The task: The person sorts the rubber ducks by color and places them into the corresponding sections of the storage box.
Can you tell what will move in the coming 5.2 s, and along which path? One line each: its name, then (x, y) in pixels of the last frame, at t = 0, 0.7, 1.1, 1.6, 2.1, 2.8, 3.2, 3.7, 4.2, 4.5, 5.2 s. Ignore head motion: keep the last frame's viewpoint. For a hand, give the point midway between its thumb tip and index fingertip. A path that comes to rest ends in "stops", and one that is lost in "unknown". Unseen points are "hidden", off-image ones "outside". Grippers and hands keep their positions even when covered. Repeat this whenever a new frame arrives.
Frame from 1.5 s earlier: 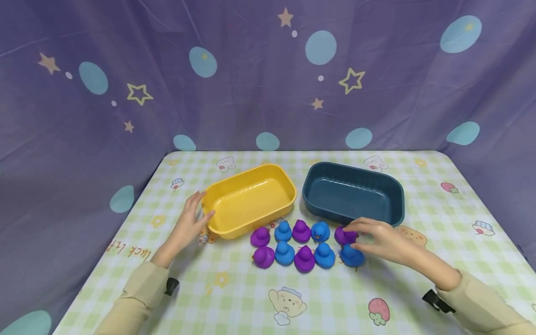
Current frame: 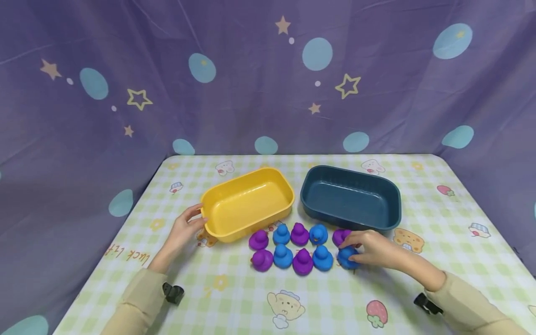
blue rubber duck: (348, 258) (339, 243) (322, 230) (301, 211) (285, 197) (275, 190) (272, 190) (270, 188) stops
right hand: (338, 254) (329, 241) (313, 225) (292, 208) (275, 194) (264, 188) (262, 186) (261, 184) (258, 187) stops

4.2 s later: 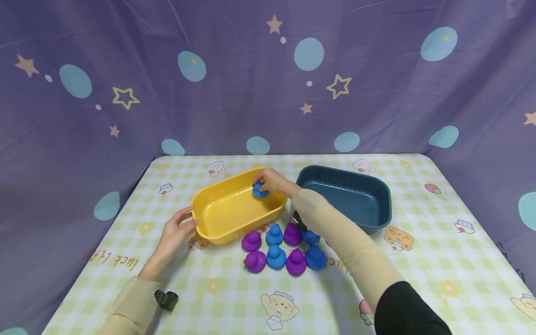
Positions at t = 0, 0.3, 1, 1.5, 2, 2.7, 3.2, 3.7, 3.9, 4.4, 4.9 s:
right hand: (250, 187) (249, 188) (248, 189) (253, 192) (259, 200) (272, 211) (286, 224) (297, 237) (300, 243) (304, 250) (305, 254)

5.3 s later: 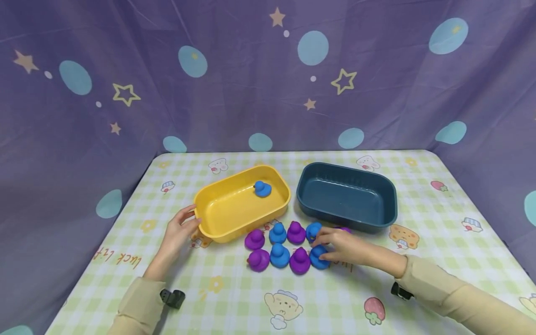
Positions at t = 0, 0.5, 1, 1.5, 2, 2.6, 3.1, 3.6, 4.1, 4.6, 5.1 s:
blue rubber duck: (319, 257) (319, 257) (320, 255) (318, 245) (311, 238) (299, 228) (289, 211) (280, 201) (275, 196) (272, 197) (272, 200)
right hand: (309, 254) (309, 254) (310, 252) (308, 243) (302, 235) (289, 225) (280, 208) (270, 198) (265, 193) (262, 193) (262, 197)

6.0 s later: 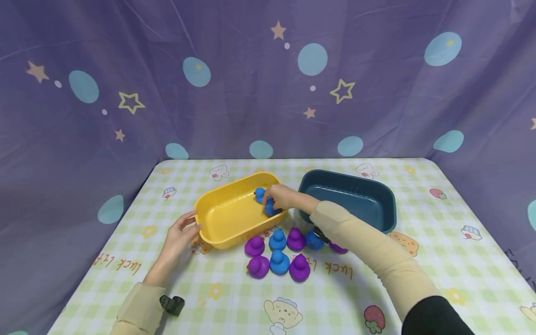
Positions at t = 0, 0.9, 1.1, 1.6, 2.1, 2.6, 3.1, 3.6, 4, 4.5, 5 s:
right hand: (264, 206) (264, 205) (262, 204) (264, 204) (274, 208) (285, 215) (296, 227) (301, 236) (302, 240) stops

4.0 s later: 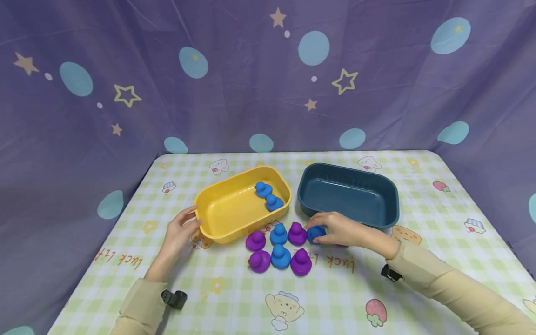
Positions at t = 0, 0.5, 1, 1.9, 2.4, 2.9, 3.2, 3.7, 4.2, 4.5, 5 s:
blue rubber duck: (317, 234) (316, 235) (316, 234) (316, 236) (316, 235) (316, 234) (315, 232) (311, 228) (304, 221) (299, 215) (289, 208)
right hand: (304, 235) (307, 237) (307, 236) (307, 236) (308, 236) (307, 234) (306, 232) (303, 227) (296, 219) (291, 214) (281, 207)

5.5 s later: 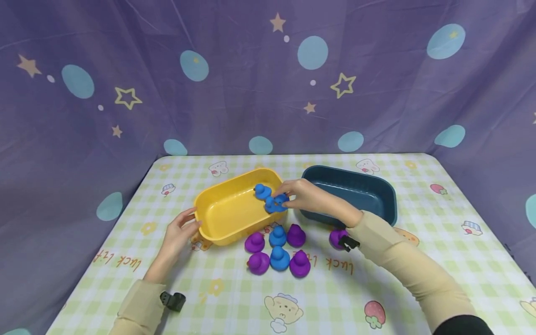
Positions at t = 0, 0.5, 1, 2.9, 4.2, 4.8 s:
blue rubber duck: (281, 202) (271, 198) (261, 199) (247, 198) stops
right hand: (271, 202) (263, 198) (252, 197) (237, 196) (238, 196) (244, 197)

